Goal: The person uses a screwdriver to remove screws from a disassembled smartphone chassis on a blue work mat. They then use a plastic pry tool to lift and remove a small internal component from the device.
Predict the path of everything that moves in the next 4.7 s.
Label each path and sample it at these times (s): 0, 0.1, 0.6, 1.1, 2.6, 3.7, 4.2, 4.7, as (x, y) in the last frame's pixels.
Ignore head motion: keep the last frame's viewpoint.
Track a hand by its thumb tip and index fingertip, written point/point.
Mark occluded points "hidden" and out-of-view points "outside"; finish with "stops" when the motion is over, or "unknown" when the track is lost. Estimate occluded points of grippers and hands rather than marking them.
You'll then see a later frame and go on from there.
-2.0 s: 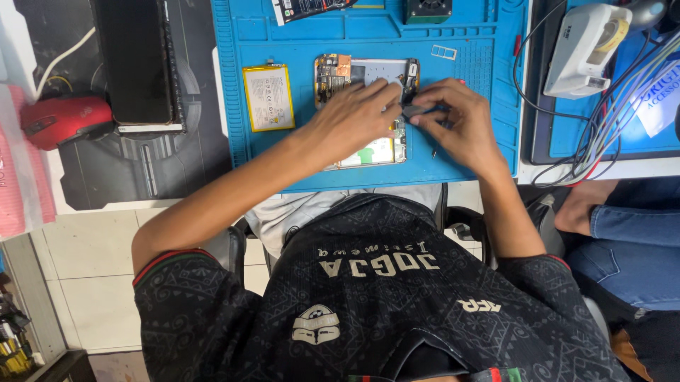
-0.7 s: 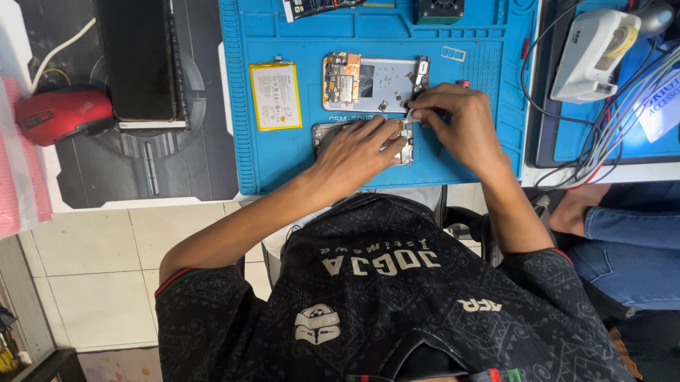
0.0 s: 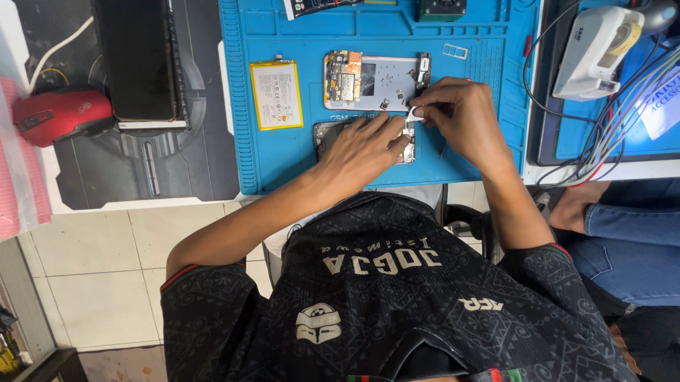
small triangular pry pick: (414, 114) (414, 114) (416, 113) (413, 116) (416, 119) (444, 112) (449, 108) (421, 125)
thin black antenna cable: hidden hidden hidden hidden (394, 112) hidden (368, 42) (368, 42)
left hand: (387, 156)/(399, 136) (388, 156)/(399, 136) (386, 155)/(398, 136) (390, 158)/(407, 132) (371, 113)/(372, 108) (374, 13)/(374, 7) (368, 153)/(375, 113) (388, 167)/(404, 118)
right hand: (420, 109)/(413, 98) (420, 108)/(413, 99) (420, 111)/(416, 100) (423, 115)/(415, 106) (419, 115)/(416, 104) (450, 110)/(450, 100) (457, 103)/(452, 97) (428, 132)/(423, 123)

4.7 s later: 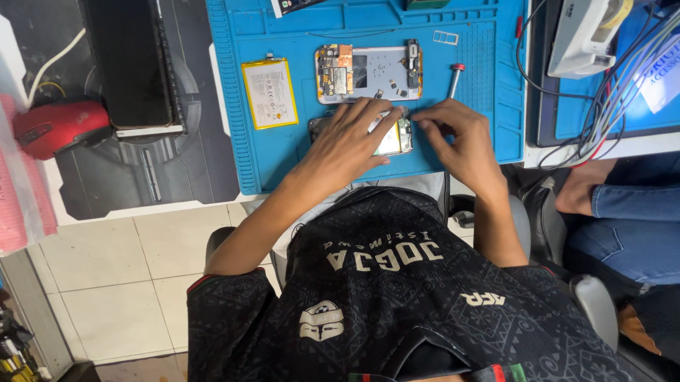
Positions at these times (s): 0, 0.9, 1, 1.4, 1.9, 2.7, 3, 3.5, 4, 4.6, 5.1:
small triangular pry pick: (414, 117) (406, 118) (406, 121) (421, 112) (435, 114) (414, 118) (421, 108) (424, 112) (421, 112) stops
left hand: (384, 161)/(396, 110) (385, 160)/(393, 86) (386, 160)/(393, 86) (380, 164)/(390, 90) (378, 160)/(390, 95) (377, 158)/(389, 106) (378, 159)/(389, 107) (378, 159)/(389, 108) (378, 159)/(389, 108) (379, 160)/(405, 107) (372, 159)/(401, 111)
right hand: (421, 124)/(416, 115) (406, 122)/(407, 108) (405, 126)/(406, 111) (431, 114)/(422, 98) (432, 117)/(428, 107) (417, 120)/(419, 107) (425, 111)/(427, 95) (424, 111)/(428, 104) (424, 107)/(426, 100) stops

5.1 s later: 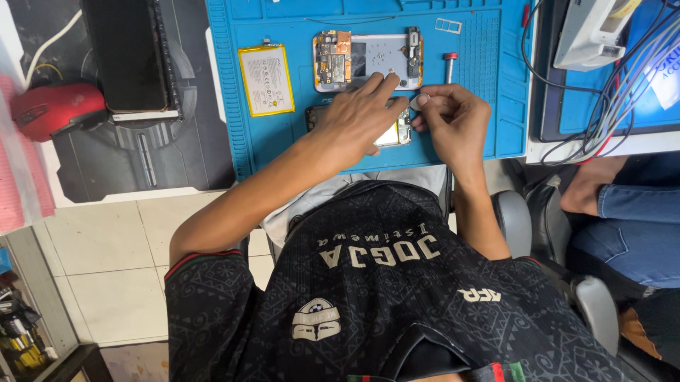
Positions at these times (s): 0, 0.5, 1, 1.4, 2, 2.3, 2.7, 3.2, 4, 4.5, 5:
small triangular pry pick: (418, 103) (420, 117) (422, 99) (411, 92) (406, 91) (406, 89) (410, 90) (410, 125) (409, 126) (411, 116) (413, 127)
left hand: (369, 151)/(399, 101) (369, 151)/(396, 103) (373, 148)/(398, 67) (375, 151)/(398, 63) (376, 150)/(399, 64) (378, 149)/(399, 66) stops
right hand: (422, 96)/(422, 91) (424, 113)/(429, 110) (426, 98)/(427, 91) (418, 93)/(417, 86) (420, 98)/(409, 89) (423, 95)/(408, 84) (428, 93)/(416, 84) (424, 130)/(414, 123) (423, 128)/(408, 125) (417, 126)/(415, 105) (412, 138)/(416, 114)

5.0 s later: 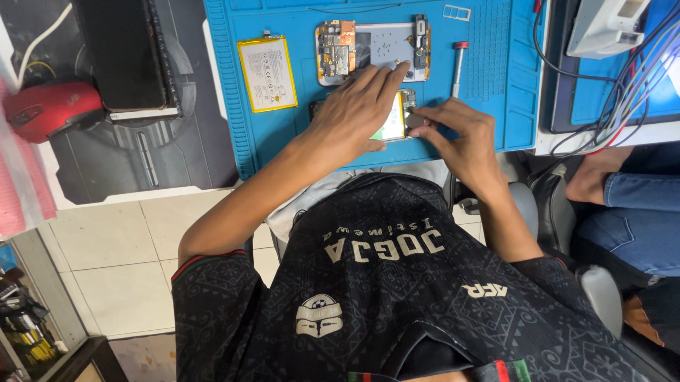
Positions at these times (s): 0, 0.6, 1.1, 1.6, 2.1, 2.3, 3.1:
small triangular pry pick: (414, 122) (425, 117) (427, 104) (424, 112) (423, 114) (424, 114) (409, 131)
left hand: (380, 148)/(400, 62) (378, 150)/(411, 76) (377, 150)/(418, 96) (374, 150)/(420, 96) (372, 153)/(421, 96) (375, 154)/(423, 94) (376, 158)/(406, 95)
right hand: (413, 133)/(417, 108) (428, 116)/(433, 104) (434, 96)/(435, 98) (431, 110)/(432, 109) (429, 110)/(427, 109) (432, 109)/(429, 109) (399, 134)/(413, 121)

